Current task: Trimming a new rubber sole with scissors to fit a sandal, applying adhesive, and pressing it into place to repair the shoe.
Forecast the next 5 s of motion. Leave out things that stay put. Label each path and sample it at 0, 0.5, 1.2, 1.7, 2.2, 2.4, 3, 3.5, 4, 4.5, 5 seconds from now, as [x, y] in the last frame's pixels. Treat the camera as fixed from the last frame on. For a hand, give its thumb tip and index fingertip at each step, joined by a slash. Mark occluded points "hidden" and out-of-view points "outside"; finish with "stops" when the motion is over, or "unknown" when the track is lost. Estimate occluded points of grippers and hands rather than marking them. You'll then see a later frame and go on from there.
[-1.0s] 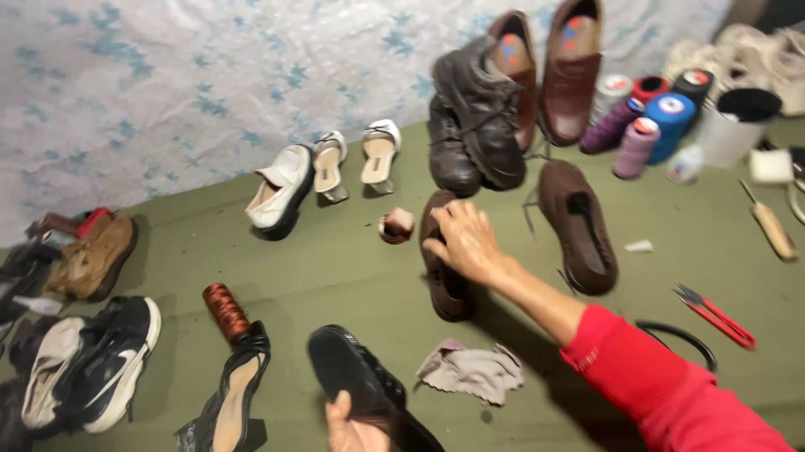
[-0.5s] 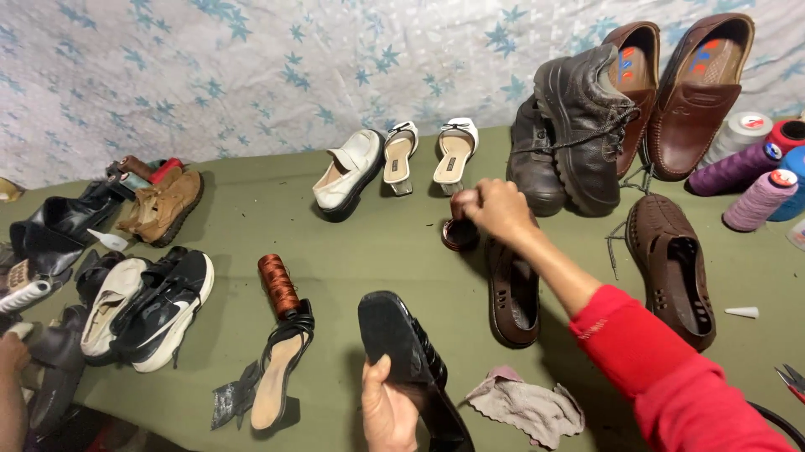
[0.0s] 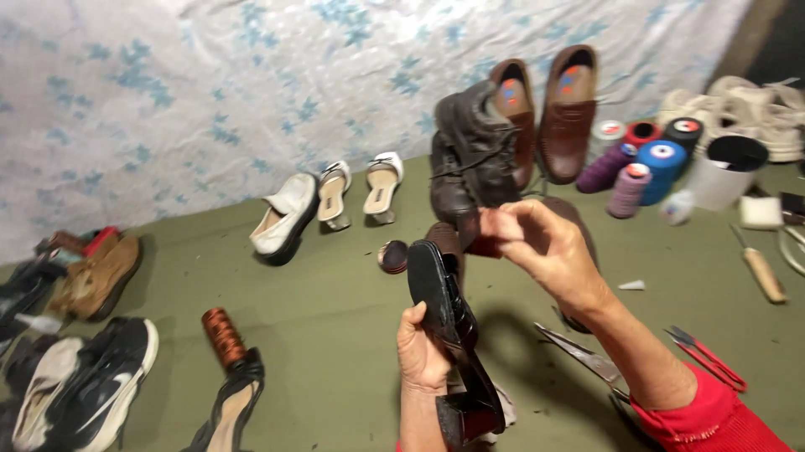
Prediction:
black block-heeled sandal: [453, 333] [522, 347] [546, 351] [523, 347] [516, 338] [507, 335] [489, 309] [560, 337] [548, 338] stops
polish-stained sponge: [491, 231] [575, 274] [647, 271] [613, 340] [604, 335] [602, 361] [589, 379] [679, 281] [634, 298] [650, 274] [617, 283]
left hand: [424, 307]/[439, 288] [496, 313]/[501, 293] [542, 337]/[516, 297] [501, 312]/[495, 287] [493, 305]/[488, 283] [484, 301]/[481, 280] [461, 280]/[459, 261] [564, 337]/[534, 297] [560, 347]/[543, 305] [561, 345]/[534, 295] [555, 356]/[533, 303]
right hand: [502, 245]/[503, 222] [589, 288]/[582, 264] [644, 287]/[651, 275] [618, 347]/[616, 333] [607, 354]/[610, 329] [606, 371]/[606, 346] [605, 392]/[617, 385] [685, 301]/[684, 282] [650, 313]/[649, 294] [657, 295]/[659, 281] [637, 289]/[637, 274]

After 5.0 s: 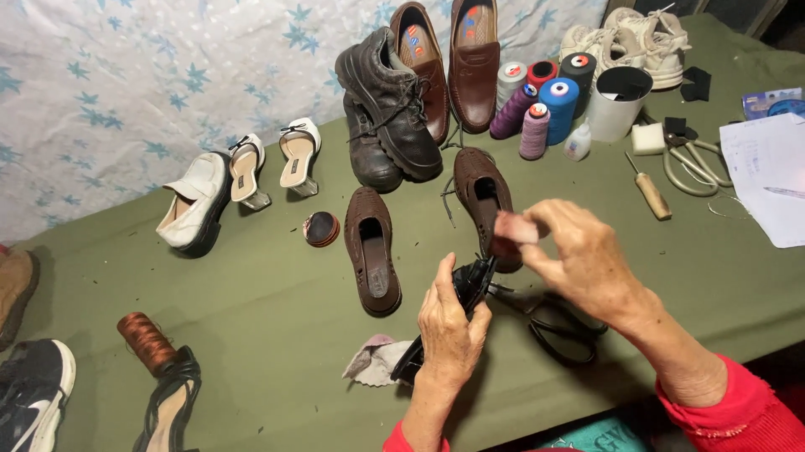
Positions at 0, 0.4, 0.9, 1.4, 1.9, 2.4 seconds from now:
black block-heeled sandal: [468, 291] [466, 296] [467, 314] [460, 304] [457, 297] [450, 291]
polish-stained sponge: [516, 230] [539, 203] [528, 213] [514, 224] [491, 254] [485, 280]
left hand: [473, 306]/[448, 258] [473, 308]/[442, 263] [465, 295]/[441, 254] [446, 273]/[428, 249] [432, 265]/[425, 252] [430, 258]/[408, 240]
right hand: [538, 233]/[537, 219] [548, 212]/[556, 205] [534, 219]/[536, 218] [522, 236]/[518, 220] [495, 277]/[500, 253] [504, 292]/[502, 275]

